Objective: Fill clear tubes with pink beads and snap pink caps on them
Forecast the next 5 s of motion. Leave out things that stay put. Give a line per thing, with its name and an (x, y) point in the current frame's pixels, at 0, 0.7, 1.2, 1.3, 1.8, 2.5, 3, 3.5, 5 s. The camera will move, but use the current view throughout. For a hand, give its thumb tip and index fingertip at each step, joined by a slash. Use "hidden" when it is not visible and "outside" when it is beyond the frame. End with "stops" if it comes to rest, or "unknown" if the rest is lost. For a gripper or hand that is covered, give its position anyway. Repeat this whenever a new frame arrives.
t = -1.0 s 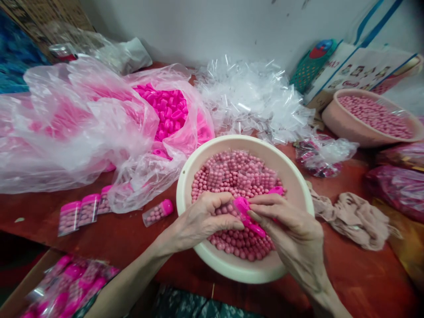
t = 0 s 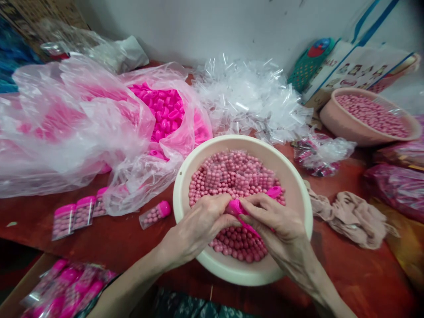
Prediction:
pink flip cap: (236, 207) (235, 200) (239, 204) (238, 205) (236, 203) (234, 201) (238, 200) (237, 204) (229, 197)
left hand: (239, 219)/(230, 223) (237, 218)/(237, 219) (237, 218)/(236, 223) (237, 218)/(231, 225) (238, 223)/(233, 227) (238, 218)/(230, 223) (239, 217)/(241, 216) (236, 212)/(227, 222) (229, 222)/(231, 215)
right hand: (247, 216)/(234, 206) (250, 212)/(238, 191) (252, 215)/(236, 200) (254, 215)/(236, 200) (255, 214)/(237, 197) (249, 210)/(235, 196) (250, 207)/(239, 191) (253, 217)/(237, 198) (236, 204)/(229, 196)

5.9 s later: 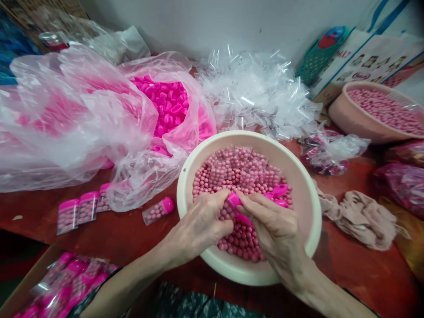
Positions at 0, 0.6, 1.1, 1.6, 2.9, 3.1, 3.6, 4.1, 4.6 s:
clear tube of pink beads: (227, 209) (226, 209) (232, 197) (233, 192) (227, 205) stops
pink flip cap: (234, 201) (232, 198) (259, 188) (249, 190) (240, 199) (240, 198) (243, 203) stops
right hand: (245, 211)/(230, 201) (246, 206)/(230, 195) (263, 198)/(259, 182) (256, 196)/(248, 180) (259, 211)/(237, 202) (259, 213)/(240, 192) (252, 212)/(240, 194) (252, 212)/(245, 185) (254, 213)/(241, 192)

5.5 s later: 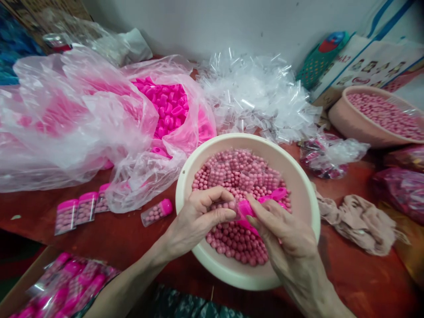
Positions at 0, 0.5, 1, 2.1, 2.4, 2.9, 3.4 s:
clear tube of pink beads: (229, 208) (226, 206) (223, 203) (222, 209) (222, 210) (222, 202) (223, 206)
pink flip cap: (245, 209) (239, 203) (234, 199) (233, 195) (233, 196) (233, 195) (231, 190)
left hand: (239, 213)/(240, 211) (241, 214)/(245, 213) (236, 202)/(235, 204) (233, 193)/(227, 206) (234, 195)/(230, 205) (234, 199)/(239, 185) (228, 193)/(230, 183)
right hand: (255, 221)/(247, 199) (248, 216)/(238, 194) (241, 216)/(242, 186) (261, 225)/(234, 200) (250, 227)/(226, 200) (222, 219)/(231, 195) (224, 220)/(231, 188)

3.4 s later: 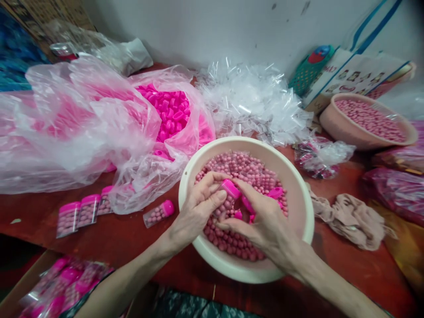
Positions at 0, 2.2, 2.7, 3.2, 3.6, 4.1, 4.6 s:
clear tube of pink beads: (223, 203) (148, 225) hidden hidden hidden hidden hidden
pink flip cap: (231, 188) (139, 203) hidden hidden hidden hidden hidden
pink flip cap: hidden (246, 216) (246, 216) (246, 218) (256, 214) (271, 196) (282, 200)
bead tube with pink cap: (68, 220) (68, 220) (68, 220) (60, 222) stops
bead tube with pink cap: (105, 201) (105, 201) (105, 201) (98, 194) stops
left hand: (228, 191)/(230, 182) (141, 207)/(139, 193) (164, 212)/(164, 202) (169, 204)/(170, 194) (234, 178)/(240, 171) (247, 188)/(256, 178) (260, 203)/(256, 201)

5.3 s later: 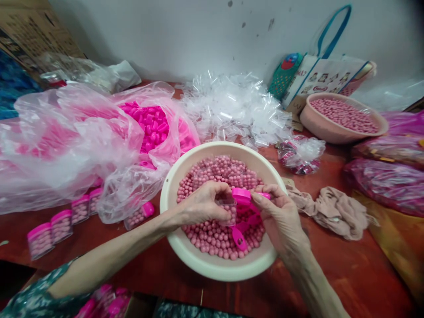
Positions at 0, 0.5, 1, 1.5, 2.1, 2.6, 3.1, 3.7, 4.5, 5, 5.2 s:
clear tube of pink beads: (227, 210) (221, 207) (220, 214) (216, 210) (214, 204) (211, 205) (214, 204) (207, 207) (206, 206) (201, 199) (207, 199)
pink flip cap: (243, 196) (232, 204) (229, 208) (226, 205) (222, 198) (216, 196) (224, 197) (213, 197) (213, 197) (208, 190) (214, 189)
left hand: (233, 220)/(235, 207) (230, 220)/(231, 213) (233, 226)/(232, 217) (231, 219)/(230, 218) (228, 206)/(226, 208) (223, 204)/(220, 205) (227, 205)/(229, 189) (222, 203)/(220, 196) (223, 205)/(220, 195) (219, 198)/(214, 188) (222, 202)/(217, 182)
right hand: (255, 195)/(263, 192) (248, 208)/(239, 203) (248, 216)/(238, 215) (246, 218)/(232, 215) (215, 231)/(225, 200) (209, 220)/(217, 195) (240, 199)/(239, 189) (206, 225)/(211, 200) (201, 225)/(212, 207) (200, 217)/(209, 203) (206, 218)/(211, 185)

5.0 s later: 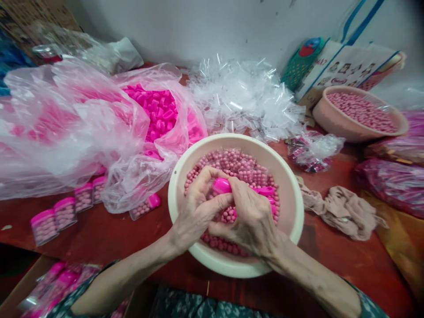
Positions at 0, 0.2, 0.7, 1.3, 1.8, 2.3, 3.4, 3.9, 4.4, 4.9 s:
clear tube of pink beads: (215, 194) (221, 194) (211, 206) (147, 224) (143, 216) (140, 209) stops
pink flip cap: (222, 185) (228, 184) (216, 190) (142, 209) (147, 203) (152, 198) stops
clear tube of pink beads: hidden hidden hidden (249, 173) (245, 181) (223, 197) (222, 205) (224, 202) (218, 203) (216, 202)
pink flip cap: hidden hidden hidden (245, 228) (245, 228) (247, 229) (228, 198) (262, 184) (248, 199) (240, 199)
left hand: (235, 194)/(228, 183) (238, 199)/(231, 176) (223, 199)/(222, 185) (148, 212)/(140, 200) (158, 201)/(159, 188) (230, 202)/(230, 191) (230, 210)/(232, 189) stops
right hand: (213, 213)/(222, 199) (218, 214)/(224, 180) (207, 225)/(217, 197) (247, 180)/(245, 169) (251, 182)/(256, 188) (243, 218)/(250, 221) (246, 205)/(232, 193) (249, 193)/(247, 186) (231, 197)/(236, 193) (227, 196)/(226, 199)

